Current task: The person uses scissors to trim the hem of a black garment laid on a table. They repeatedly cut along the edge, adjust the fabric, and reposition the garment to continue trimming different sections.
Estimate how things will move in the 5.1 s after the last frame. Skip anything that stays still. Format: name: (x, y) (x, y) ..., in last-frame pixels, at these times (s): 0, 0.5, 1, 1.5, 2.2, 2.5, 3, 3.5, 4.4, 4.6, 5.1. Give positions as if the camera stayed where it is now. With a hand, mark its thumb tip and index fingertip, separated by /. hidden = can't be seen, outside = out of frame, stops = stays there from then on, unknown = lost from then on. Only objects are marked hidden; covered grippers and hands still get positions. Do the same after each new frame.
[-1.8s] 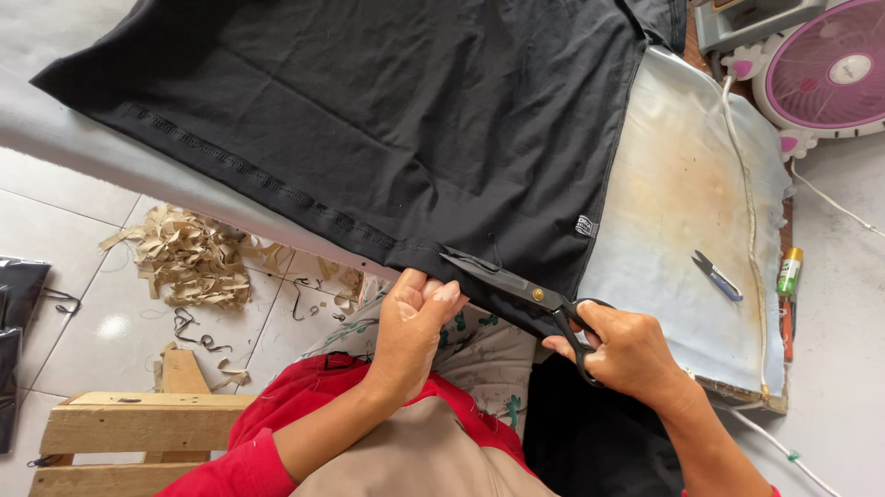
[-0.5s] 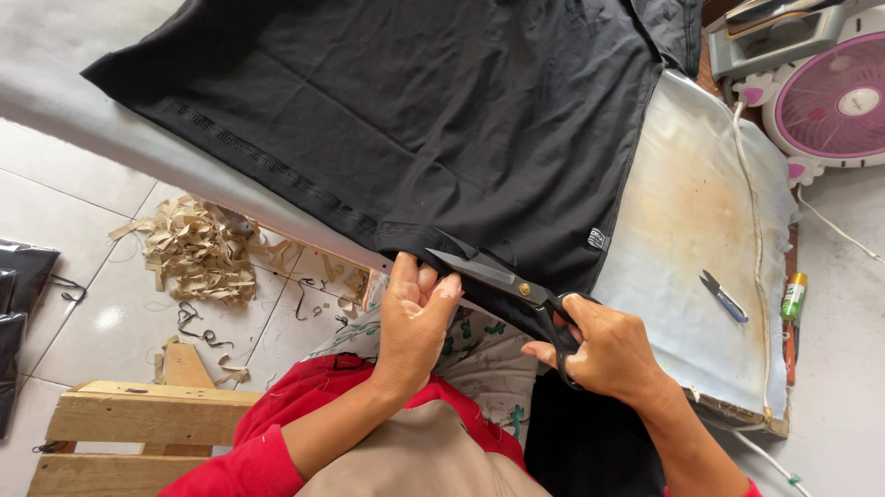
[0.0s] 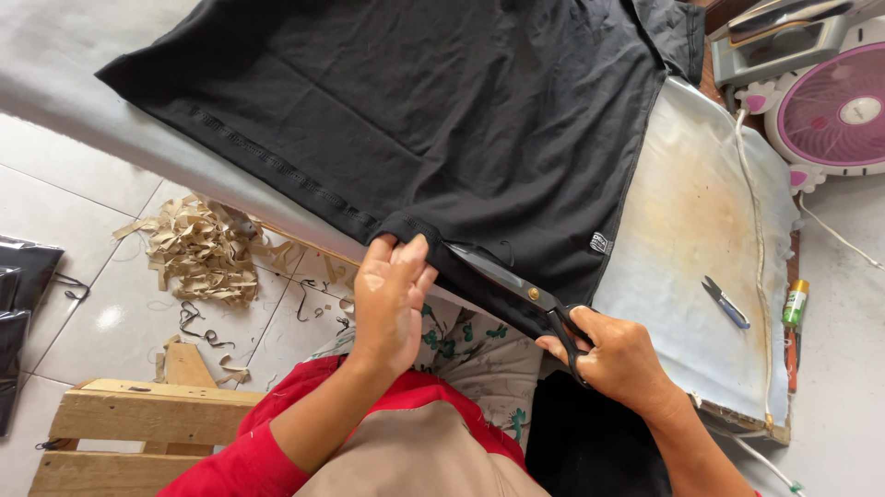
black T-shirt: (442, 104) (442, 91) (439, 89) (441, 86) (439, 87) (444, 88) stops
large black tailor's scissors: (534, 293) (520, 282) (518, 281) (528, 288) (522, 278) (511, 272) (520, 276) (516, 271) (511, 266) (511, 261) (496, 260)
left hand: (419, 242)/(414, 237) (409, 237)/(400, 257) (405, 238)/(410, 236) (398, 237)/(405, 231) (406, 241)/(407, 244) (404, 247)/(398, 216) (416, 255)/(399, 224) (435, 260)/(409, 221) (446, 261)/(412, 213) (442, 264)/(413, 217) (394, 229)/(372, 193)
right hand: (543, 341)/(589, 345) (522, 345)/(563, 325) (522, 343)/(562, 327) (536, 350)/(578, 331) (533, 328)/(575, 320) (515, 337)/(551, 310) (532, 328)/(565, 321) (525, 325)/(559, 314) (517, 326)/(554, 313) (522, 314)/(556, 310) (501, 319)/(538, 302)

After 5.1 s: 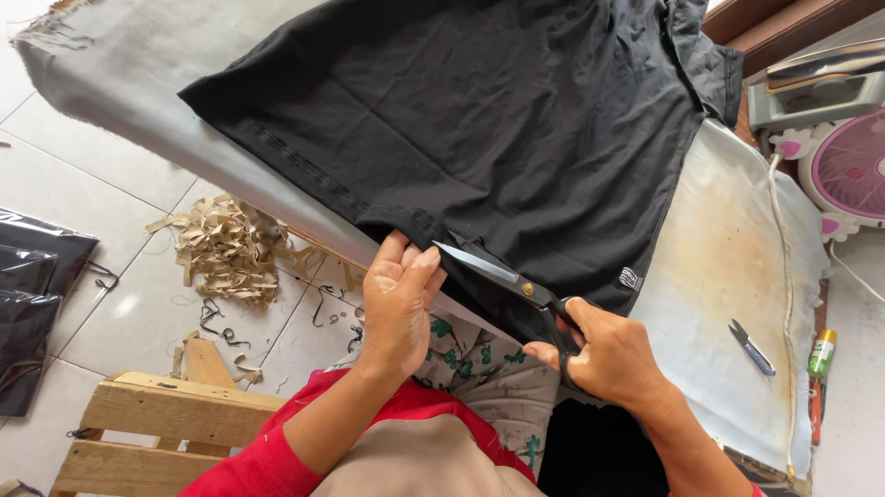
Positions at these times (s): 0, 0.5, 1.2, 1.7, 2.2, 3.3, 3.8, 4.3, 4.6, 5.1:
black T-shirt: (498, 117) (496, 114) (498, 100) (499, 94) (501, 87) (514, 81) (512, 82) (520, 81) stops
large black tailor's scissors: (528, 289) (527, 282) (512, 269) (504, 261) (497, 253) (486, 248) (487, 253) (478, 247) (481, 247) (485, 245)
left hand: (437, 254)/(416, 215) (442, 260)/(415, 216) (401, 223)/(399, 183) (402, 217)/(400, 181) (410, 223)/(413, 191) (374, 198)/(386, 180) (368, 201)/(380, 185) (368, 201)/(340, 238) (395, 222)/(387, 179) (404, 224)/(390, 176)
right hand: (530, 348)/(568, 333) (531, 340)/(566, 331) (518, 327)/(563, 319) (511, 315)/(554, 315) (505, 309)/(549, 306) (492, 312)/(534, 297) (500, 308)/(541, 306) (484, 308)/(524, 294) (485, 310)/(528, 296) (496, 301)/(536, 300)

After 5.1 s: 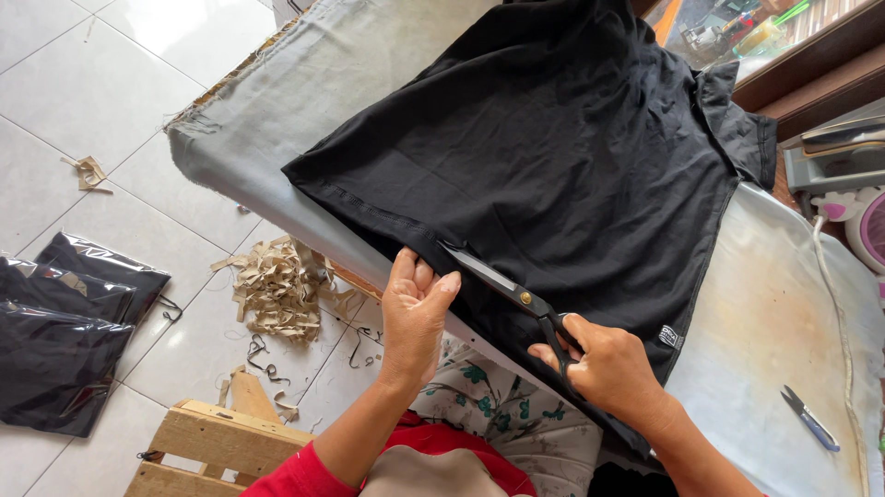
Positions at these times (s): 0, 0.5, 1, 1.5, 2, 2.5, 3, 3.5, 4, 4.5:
black T-shirt: (564, 159) (566, 157) (566, 157) (564, 158) (564, 158) (565, 156) (569, 165) (562, 170) (570, 167) (580, 191)
large black tailor's scissors: (526, 297) (524, 291) (520, 289) (521, 290) (526, 292) (568, 324) (556, 359) (511, 310) (633, 325) (692, 389)
left hand: (458, 278)/(447, 236) (465, 284)/(458, 247) (457, 270)/(447, 232) (467, 280)/(458, 245) (468, 283)/(453, 235) (383, 210)/(379, 232) (377, 209)/(381, 211) (365, 204)/(377, 206) (371, 204)/(379, 201) (370, 204)/(357, 223)
right hand: (536, 351)/(575, 352) (533, 347)/(573, 345) (523, 353)/(566, 341) (525, 350)/(567, 344) (525, 360)/(570, 348) (562, 386)/(588, 373) (564, 408)/(580, 406) (519, 348)/(535, 351) (615, 375)/(627, 375) (665, 441)/(667, 447)

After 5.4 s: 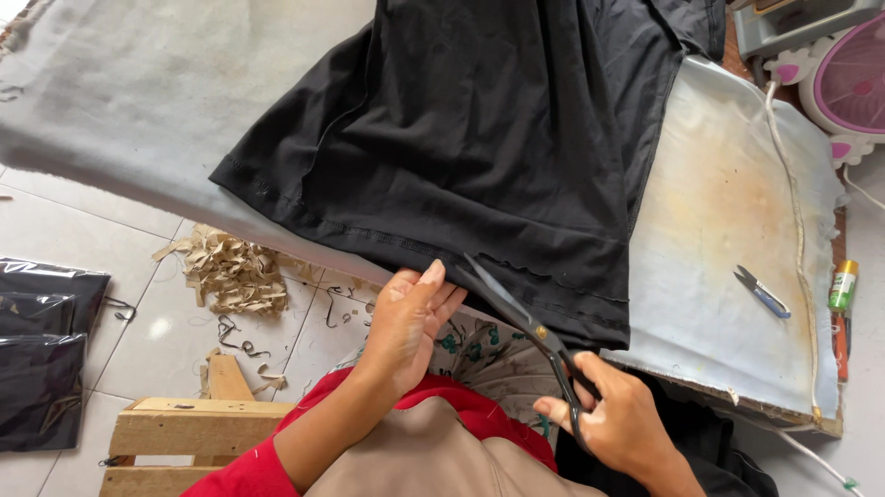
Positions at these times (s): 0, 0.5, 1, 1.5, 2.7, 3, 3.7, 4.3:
large black tailor's scissors: (541, 333) (540, 336) (531, 325) (556, 308) (535, 286) (528, 281) (519, 276) (520, 276)
left hand: (437, 262)/(413, 297) (428, 261)/(435, 270) (433, 263)/(436, 279) (430, 258)/(438, 260) (420, 259)/(422, 232) (422, 259)/(423, 232) (428, 276)/(426, 247) (408, 261)/(400, 233)
right hand: (537, 403)/(588, 399) (532, 405)/(569, 401) (527, 389)/(552, 396) (558, 373)/(597, 349) (543, 346)/(575, 324) (537, 340)/(571, 323) (531, 332)/(565, 313) (539, 326)/(571, 320)

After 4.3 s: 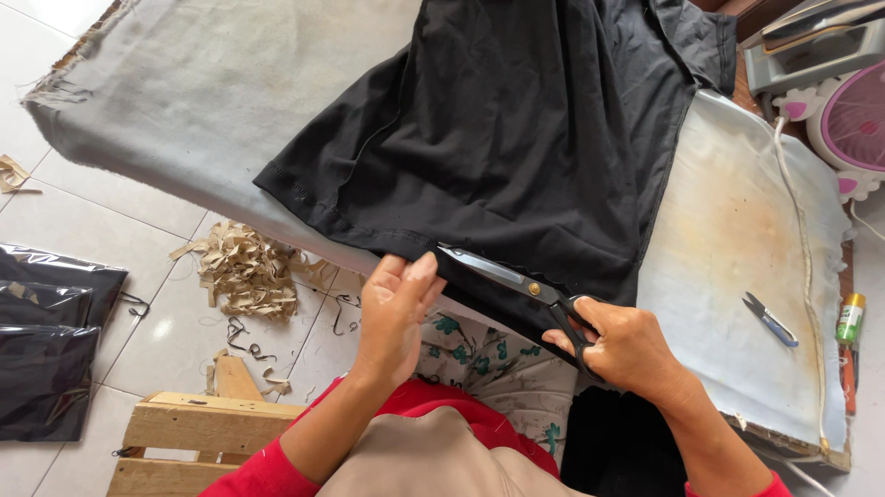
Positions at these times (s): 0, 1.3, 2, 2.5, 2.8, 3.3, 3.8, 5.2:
black T-shirt: (516, 106) (516, 103) (515, 100) (518, 101) (517, 102) (518, 101) (523, 105) (552, 156)
large black tailor's scissors: (534, 289) (514, 278) (519, 282) (511, 278) (510, 277) (507, 276) (481, 204) (679, 298)
left hand: (428, 268)/(420, 241) (428, 277)/(417, 247) (400, 252)/(389, 222) (405, 258)/(396, 228) (405, 265)/(397, 236) (412, 266)/(407, 240) (423, 275)/(421, 248) (484, 311)/(487, 304)
right hand: (550, 337)/(581, 333) (524, 338)/(557, 317) (531, 334)/(565, 329) (521, 340)/(554, 322) (520, 334)/(556, 323) (520, 326)/(555, 326) (469, 273)/(475, 249) (658, 358)/(651, 348)

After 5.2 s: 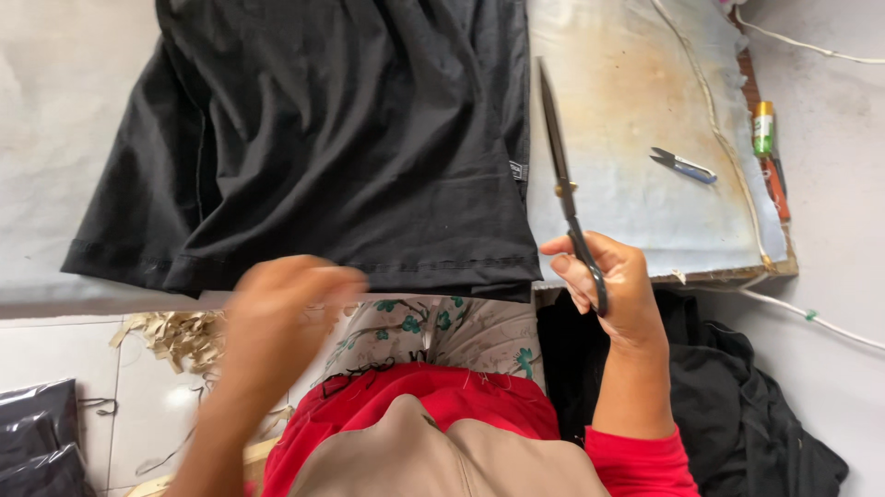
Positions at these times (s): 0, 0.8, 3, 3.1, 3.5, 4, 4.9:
black T-shirt: (346, 97) (188, 53) hidden outside (402, 41) (387, 82) (370, 111)
large black tailor's scissors: (564, 189) (616, 127) (614, 141) stops
left hand: (353, 294)/(353, 285) outside unknown
right hand: (554, 263)/(546, 255) (615, 188)/(633, 190) unknown

